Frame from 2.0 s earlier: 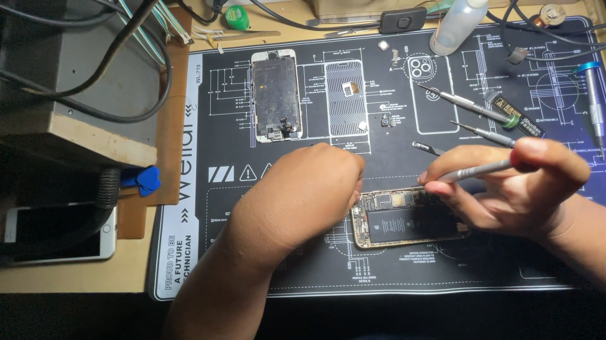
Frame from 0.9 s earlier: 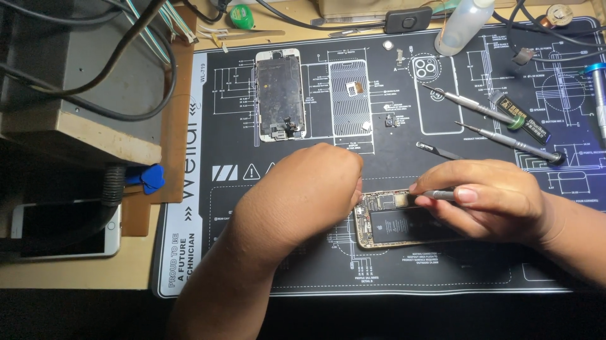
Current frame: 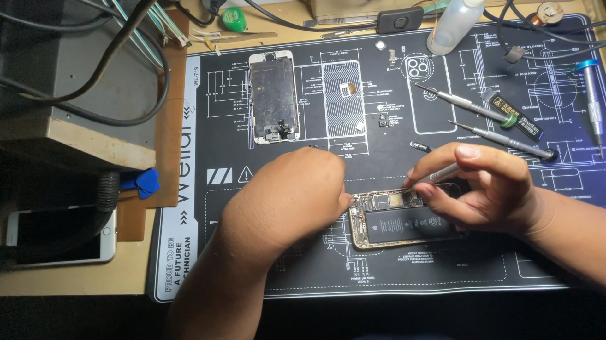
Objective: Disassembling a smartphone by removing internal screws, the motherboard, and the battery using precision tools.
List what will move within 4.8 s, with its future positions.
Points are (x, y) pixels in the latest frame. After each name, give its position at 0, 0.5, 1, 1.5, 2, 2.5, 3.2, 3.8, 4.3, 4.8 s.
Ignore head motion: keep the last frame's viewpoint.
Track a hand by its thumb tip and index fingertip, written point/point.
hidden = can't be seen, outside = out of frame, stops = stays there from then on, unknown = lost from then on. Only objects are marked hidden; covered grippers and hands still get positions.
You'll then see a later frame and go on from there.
red-capped silver screwdriver: (439, 175) (439, 167) (463, 154) (430, 83) (407, 83) (400, 81) (412, 81) (466, 147) (562, 76) (496, 153)
black tweezers: (421, 147) (421, 147) (421, 147) hidden hidden hidden hidden (429, 150) (572, 133) (561, 109)
right hand: (421, 191)/(465, 155) (432, 184)/(467, 135) (443, 173)/(527, 118) (404, 95)/(397, 89) (390, 94)/(380, 88) (384, 92)/(371, 86) (391, 91)/(381, 83) (466, 164)/(476, 155) (552, 95)/(570, 105) (486, 166)/(524, 174)

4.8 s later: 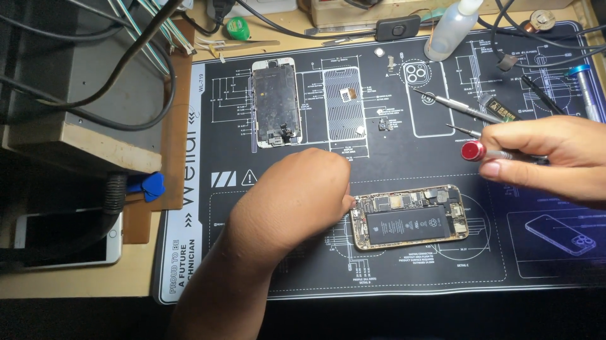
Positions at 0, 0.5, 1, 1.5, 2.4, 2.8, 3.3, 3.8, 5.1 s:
red-capped silver screwdriver: (492, 154) (464, 138) (460, 175) (463, 200) (448, 226) (433, 218) (421, 213) (422, 213) (483, 139)
left hand: (344, 199)/(321, 203) (343, 189)/(331, 197) (346, 190)/(333, 197) (343, 190)/(327, 200) (344, 185)/(329, 199) (345, 188)/(329, 200) (345, 187)/(329, 199) (348, 187)/(330, 198) (389, 190)/(382, 197)
right hand: (484, 166)/(520, 173) (461, 149)/(443, 148) (447, 200)/(437, 189) (458, 210)/(438, 204) (458, 214)/(445, 201) (463, 205)/(453, 200) (458, 201)/(437, 204) (454, 202)/(433, 202) (473, 144)/(473, 143)

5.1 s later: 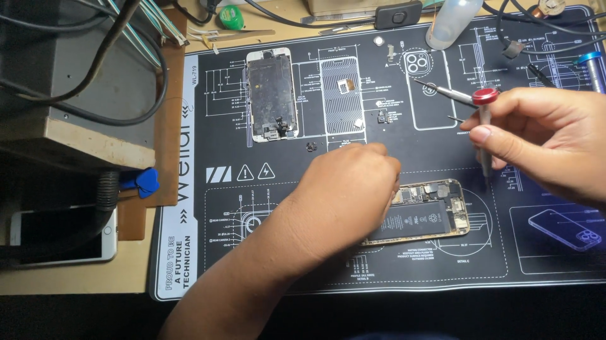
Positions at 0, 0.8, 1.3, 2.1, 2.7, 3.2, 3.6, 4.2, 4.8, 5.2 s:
red-capped silver screwdriver: (486, 132) (479, 142) (450, 186) (448, 186) (476, 157) (515, 223) (509, 217) (502, 219) stops
left hand: (388, 185)/(380, 193) (392, 196)/(378, 190) (392, 200)/(381, 189) (399, 210)/(385, 184) (394, 204)/(381, 187) (393, 207)/(379, 186) (392, 203)/(379, 187) stops
right hand: (476, 137)/(475, 136) (480, 157)/(468, 157) (442, 212)/(435, 199) (440, 209)/(438, 199) (470, 166)/(474, 187) (518, 240)/(490, 224) (513, 234)/(485, 216) (501, 233)/(475, 212) (497, 238)/(470, 220) (496, 236)/(470, 216)

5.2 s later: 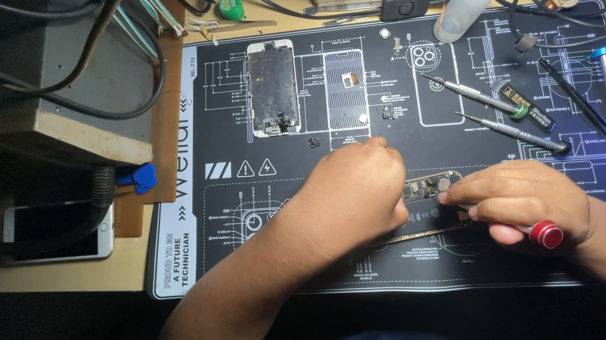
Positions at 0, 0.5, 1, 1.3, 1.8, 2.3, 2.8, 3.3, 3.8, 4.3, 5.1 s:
red-capped silver screwdriver: (509, 222) (502, 198) (497, 173) (498, 174) (512, 177) (510, 175) (516, 168) (505, 174) (514, 165) (448, 196) (444, 199)
phone motherboard: (413, 189) (413, 189) (413, 189) (413, 189) (413, 189) (413, 189) (413, 189) (413, 189) (413, 189) (407, 193) (396, 197)
left hand: (394, 200)/(381, 185) (390, 199)/(376, 187) (388, 199)/(376, 189) (391, 199)/(376, 187) (387, 198)/(375, 189) (387, 196)/(376, 189) (389, 198)/(376, 188) (386, 196)/(376, 187) (390, 196)/(376, 187) (393, 197)/(380, 184) (364, 224)/(371, 195)
right hand: (505, 236)/(477, 215) (501, 208)/(476, 200) (489, 179)/(472, 175) (493, 179)/(469, 174) (511, 183)/(486, 182) (511, 181)/(487, 186) (521, 171)/(493, 175) (505, 177)/(484, 182) (521, 164)/(492, 169) (421, 205)/(412, 179) (423, 205)/(413, 183)

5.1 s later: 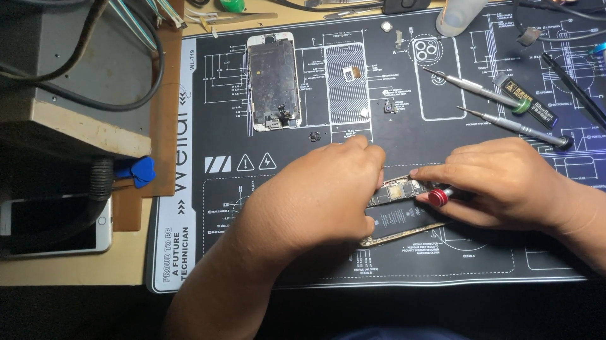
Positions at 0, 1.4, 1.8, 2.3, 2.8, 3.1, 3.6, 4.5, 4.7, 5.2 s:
red-capped silver screwdriver: (445, 195) (450, 197) (460, 202) (514, 180) (505, 174) (493, 175) (490, 175) (456, 200) (454, 196) (456, 188)
phone motherboard: (397, 192) (410, 191) (414, 195) (402, 135) (357, 26) (354, 23) (370, 50) (347, 54) stops
left hand: (364, 220)/(371, 190) (401, 206)/(389, 179) (401, 201)/(400, 186) (388, 152)/(388, 140) (344, 53)/(356, 11) (340, 44)/(343, 28) (340, 68)/(343, 69) (293, 74)/(303, 72) (287, 77)/(302, 75) (334, 177)/(342, 179)
right hand: (423, 201)/(413, 178) (427, 203)/(419, 181) (440, 213)/(427, 183) (464, 192)/(490, 127) (460, 175)/(465, 138) (450, 175)/(451, 146) (449, 174)/(447, 151) (433, 241)/(475, 195) (432, 235)/(462, 192) (432, 234)/(462, 191)

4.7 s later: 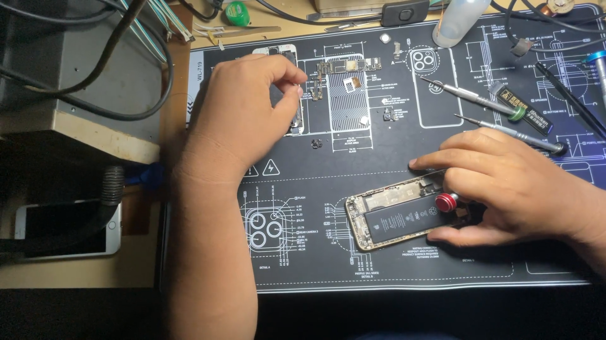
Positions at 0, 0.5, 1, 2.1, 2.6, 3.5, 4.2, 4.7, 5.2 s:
red-capped silver screwdriver: (451, 200) (452, 193) (456, 200) (475, 157) (477, 166) (535, 85) (548, 79) (540, 88) (540, 88)
open phone chassis with battery: (408, 209) (414, 204) (417, 203) (416, 187) (402, 195) (395, 204) (397, 196) stops
black tweezers: (571, 99) (571, 99) (571, 99) (571, 99) (571, 99) hidden hidden (574, 88) (576, 113)
left hand: (289, 88)/(303, 86) (334, 182)/(342, 185) (356, 180)/(343, 188) (399, 188)/(387, 151) (384, 210)/(364, 170) (369, 231)/(373, 180) (378, 243)/(370, 171) (378, 241)/(370, 171) (393, 218)/(370, 165)
right hand: (430, 239)/(458, 197) (430, 238)/(459, 195) (430, 238)/(461, 197) (441, 187)/(430, 176) (444, 186)/(452, 191) (547, 75)/(537, 66) (558, 103)/(571, 93) (567, 98)/(585, 104) (559, 106)/(553, 82)

